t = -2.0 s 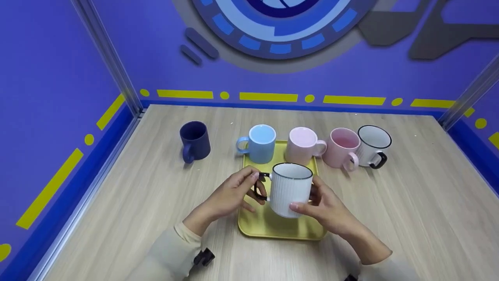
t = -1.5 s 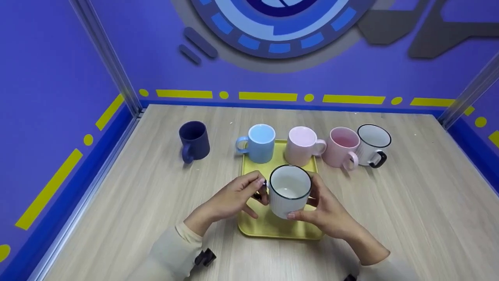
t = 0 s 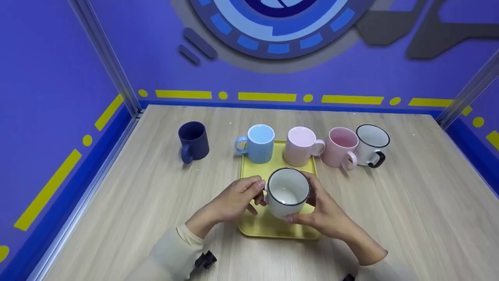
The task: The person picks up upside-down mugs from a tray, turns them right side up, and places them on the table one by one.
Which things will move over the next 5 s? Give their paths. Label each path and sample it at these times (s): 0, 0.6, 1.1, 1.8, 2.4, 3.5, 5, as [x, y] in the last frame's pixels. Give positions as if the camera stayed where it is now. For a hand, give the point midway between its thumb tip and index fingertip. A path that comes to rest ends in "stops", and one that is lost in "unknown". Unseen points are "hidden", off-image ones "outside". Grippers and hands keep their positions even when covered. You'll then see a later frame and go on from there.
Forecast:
white ribbed mug with black rim: [287, 192] [282, 191] [282, 192] [279, 190] [257, 175] [219, 150] [218, 146]
left hand: [266, 193] [260, 192] [259, 193] [257, 192] [241, 183] [216, 165] [215, 161]
right hand: [293, 198] [307, 197] [321, 197] [320, 202] stops

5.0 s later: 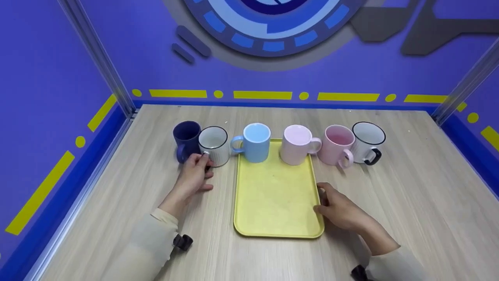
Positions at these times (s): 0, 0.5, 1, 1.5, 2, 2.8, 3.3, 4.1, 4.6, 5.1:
light blue mug: [257, 142] [257, 142] [257, 142] [257, 142] [257, 142] [257, 143] [258, 147] [258, 149] [262, 158] [272, 167]
left hand: [210, 160] [207, 163] [223, 168] [237, 160] [246, 154] [251, 158] [245, 155] [248, 158] [248, 165] [252, 174]
right hand: [316, 199] [316, 199] [315, 191] [292, 175] [276, 163] [271, 155] [272, 155] [273, 157] [274, 163] [280, 173]

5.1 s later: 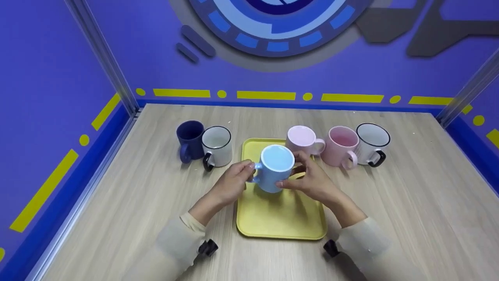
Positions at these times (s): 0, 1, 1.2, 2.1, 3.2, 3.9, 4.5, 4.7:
light blue mug: [275, 168] [288, 192] [288, 195] [288, 196] [289, 192] [287, 195] stops
left hand: [256, 174] [263, 191] [262, 192] [266, 191] [265, 195] stops
right hand: [284, 174] [291, 197] [291, 198] [288, 198] [289, 195] [287, 198] [286, 197] [292, 194]

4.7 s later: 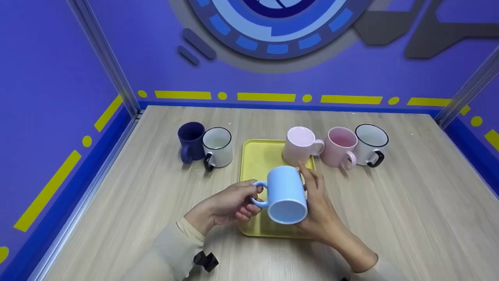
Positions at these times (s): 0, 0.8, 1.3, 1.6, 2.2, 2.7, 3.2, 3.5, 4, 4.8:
light blue mug: [286, 194] [284, 188] [286, 187] [289, 186] [289, 188] [288, 188] [288, 189] [288, 190] [284, 187] [264, 183]
left hand: [262, 198] [261, 196] [265, 195] [269, 193] [267, 192] [267, 191] [265, 193] [266, 195] [261, 193] [242, 194]
right hand: [292, 194] [292, 192] [290, 194] [292, 194] [294, 197] [293, 197] [292, 198] [291, 199] [295, 198] [322, 197]

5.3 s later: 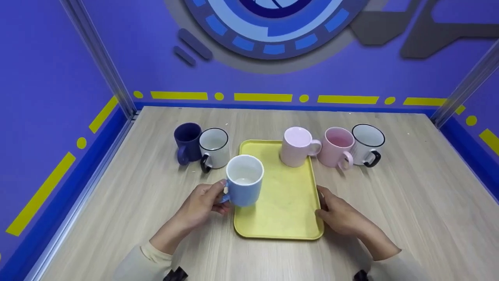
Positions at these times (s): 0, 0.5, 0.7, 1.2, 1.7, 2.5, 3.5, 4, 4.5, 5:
light blue mug: [245, 180] [215, 178] [204, 178] [187, 175] [184, 176] stops
left hand: [223, 196] [200, 200] [192, 202] [181, 200] [178, 198] [179, 195] [179, 191] [176, 188] [219, 197] [267, 179]
right hand: [319, 200] [319, 200] [318, 200] [318, 200] [318, 200] [318, 199] [318, 200] [318, 200] [315, 196] [318, 175]

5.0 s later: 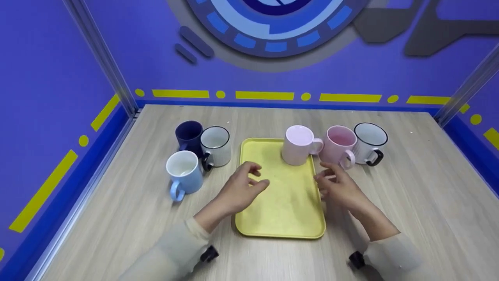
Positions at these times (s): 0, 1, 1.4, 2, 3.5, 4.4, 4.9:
pale pink mug: [297, 145] [298, 145] [297, 146] [296, 145] [288, 168] [283, 166] [283, 169]
left hand: [268, 177] [290, 140] [292, 139] [288, 142] [282, 158] [278, 168] [279, 167]
right hand: [320, 174] [311, 139] [309, 140] [310, 144] [306, 178] [314, 168] [310, 171]

